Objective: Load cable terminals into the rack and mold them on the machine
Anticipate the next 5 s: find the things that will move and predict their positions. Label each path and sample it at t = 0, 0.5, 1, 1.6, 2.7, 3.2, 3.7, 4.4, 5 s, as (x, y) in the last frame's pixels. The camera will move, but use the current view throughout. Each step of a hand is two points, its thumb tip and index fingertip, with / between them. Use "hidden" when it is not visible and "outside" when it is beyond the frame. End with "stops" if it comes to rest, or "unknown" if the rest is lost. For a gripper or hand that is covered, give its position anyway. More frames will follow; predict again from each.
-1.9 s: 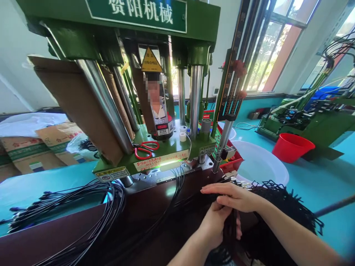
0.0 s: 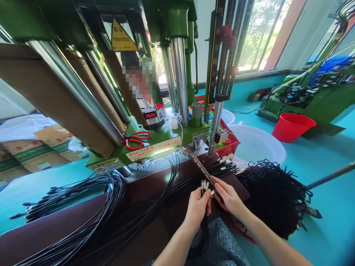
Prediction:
slotted metal terminal rack: (203, 169) (206, 171) (200, 170) (205, 171) (202, 173) (203, 175) (200, 177) (199, 180) (198, 181)
bunch of black cables with terminals: (204, 203) (202, 199) (200, 202) (201, 201) (202, 202) (203, 204) (202, 207) (199, 208) (199, 209)
left hand: (210, 185)/(208, 193) (212, 184)/(206, 190) (210, 184)/(204, 190) (202, 178)/(199, 187) unknown
right hand: (214, 183)/(208, 177) (216, 182)/(210, 176) (212, 186)/(206, 178) (215, 183)/(209, 176) (212, 186)/(207, 177) (213, 183)/(207, 177) (212, 186)/(205, 179) (211, 188)/(203, 182) (211, 190)/(204, 183)

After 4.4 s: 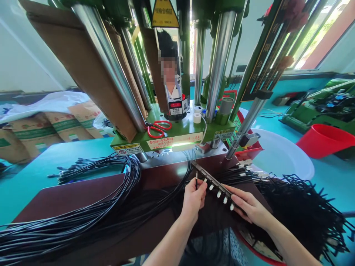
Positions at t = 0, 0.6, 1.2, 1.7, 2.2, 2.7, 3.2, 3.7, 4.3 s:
slotted metal terminal rack: (214, 182) (213, 182) (214, 183) (214, 183) (219, 184) (193, 166) stops
bunch of black cables with terminals: (211, 211) (211, 211) (212, 211) (212, 212) (217, 213) (195, 187) (196, 183) stops
left hand: (209, 180)/(203, 187) (204, 179)/(203, 187) (203, 180)/(200, 191) (202, 180)/(200, 192) (206, 185)/(208, 194) (175, 177)/(178, 176) (176, 178)/(180, 180) (177, 177)/(179, 180) (176, 153)/(175, 151)
right hand: (231, 195)/(220, 185) (231, 197)/(220, 186) (232, 195)/(222, 185) (232, 195)/(222, 185) (237, 198)/(227, 189) (207, 165)/(200, 166) unknown

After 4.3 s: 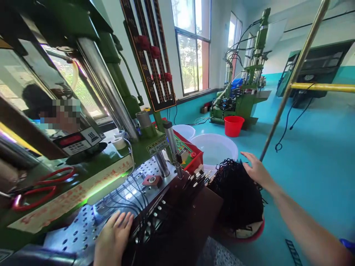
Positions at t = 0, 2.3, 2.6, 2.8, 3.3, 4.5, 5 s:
slotted metal terminal rack: hidden (124, 211) (136, 207) (142, 203) (119, 221) stops
bunch of black cables with terminals: (164, 233) (164, 233) (164, 233) (164, 233) (159, 230) (142, 196) (142, 201)
bunch of black cables with terminals: (139, 205) hidden hidden outside outside hidden hidden
right hand: (243, 161)/(238, 152) (155, 170)/(155, 174) (166, 178)/(163, 179) (171, 175)/(168, 179) (167, 189)/(157, 195) unknown

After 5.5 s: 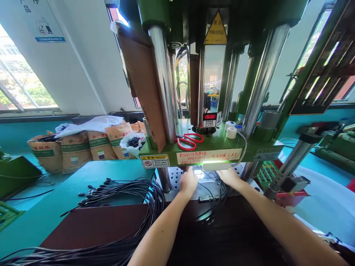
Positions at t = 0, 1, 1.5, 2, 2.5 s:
bunch of black cables with terminals: (220, 197) (215, 197) (215, 198) (215, 199) (213, 201)
left hand: (194, 175)/(193, 168) (197, 172)/(198, 169) (209, 168)/(206, 167) (203, 170)/(204, 170) (203, 168)/(204, 168)
right hand: (218, 169)/(215, 171) (211, 169)/(208, 167) (214, 167)/(210, 168) (207, 167)/(201, 167) (200, 167)/(201, 163)

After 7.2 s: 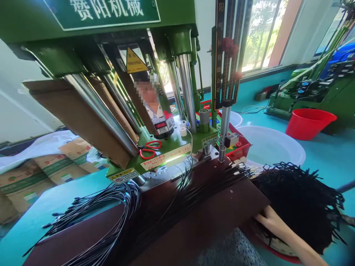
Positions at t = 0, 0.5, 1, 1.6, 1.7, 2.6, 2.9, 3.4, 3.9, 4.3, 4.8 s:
bunch of black cables with terminals: hidden hidden (210, 184) (222, 176) (224, 175) (227, 180) (230, 178) (238, 185) (248, 183) (251, 197) (233, 212)
right hand: (251, 210)/(247, 201) (268, 224)/(259, 202) (245, 201)/(232, 184) (245, 166)/(230, 160) (249, 164)/(233, 158) (245, 174)/(243, 177) (250, 171)/(249, 176) (247, 181)/(239, 182) (247, 179)/(236, 174) (250, 183)/(238, 180) (231, 188)/(215, 179)

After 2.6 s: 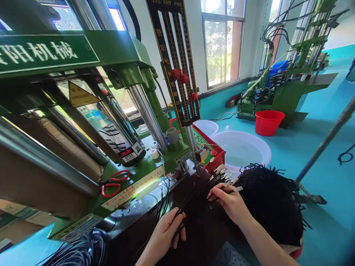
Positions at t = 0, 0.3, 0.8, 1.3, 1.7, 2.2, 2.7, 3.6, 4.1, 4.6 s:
slotted metal terminal rack: (157, 202) (157, 202) (157, 202) (157, 202) (157, 202) (157, 202) (157, 202) (191, 195) (193, 189) (197, 189)
bunch of black cables with terminals: (200, 198) (202, 195) (212, 200) (220, 196) (222, 213) (210, 234) (209, 247) (192, 234) (200, 226) (195, 229)
left hand: (184, 214)/(186, 222) (186, 216)/(187, 226) (190, 217)/(192, 211) (187, 212)/(188, 218) (213, 240)/(216, 247) (213, 229)/(221, 239) (207, 221)/(213, 223) (197, 216)/(197, 223) (209, 213)/(205, 220) (197, 206)/(197, 215)
right hand: (214, 189)/(213, 191) (218, 184)/(218, 189) (220, 193)/(213, 197) (218, 192)/(208, 190) (218, 198)/(207, 197) (201, 209)/(187, 202) (186, 226)/(178, 227) (205, 208)/(199, 202) (206, 206)/(201, 198) (208, 203)/(203, 194)

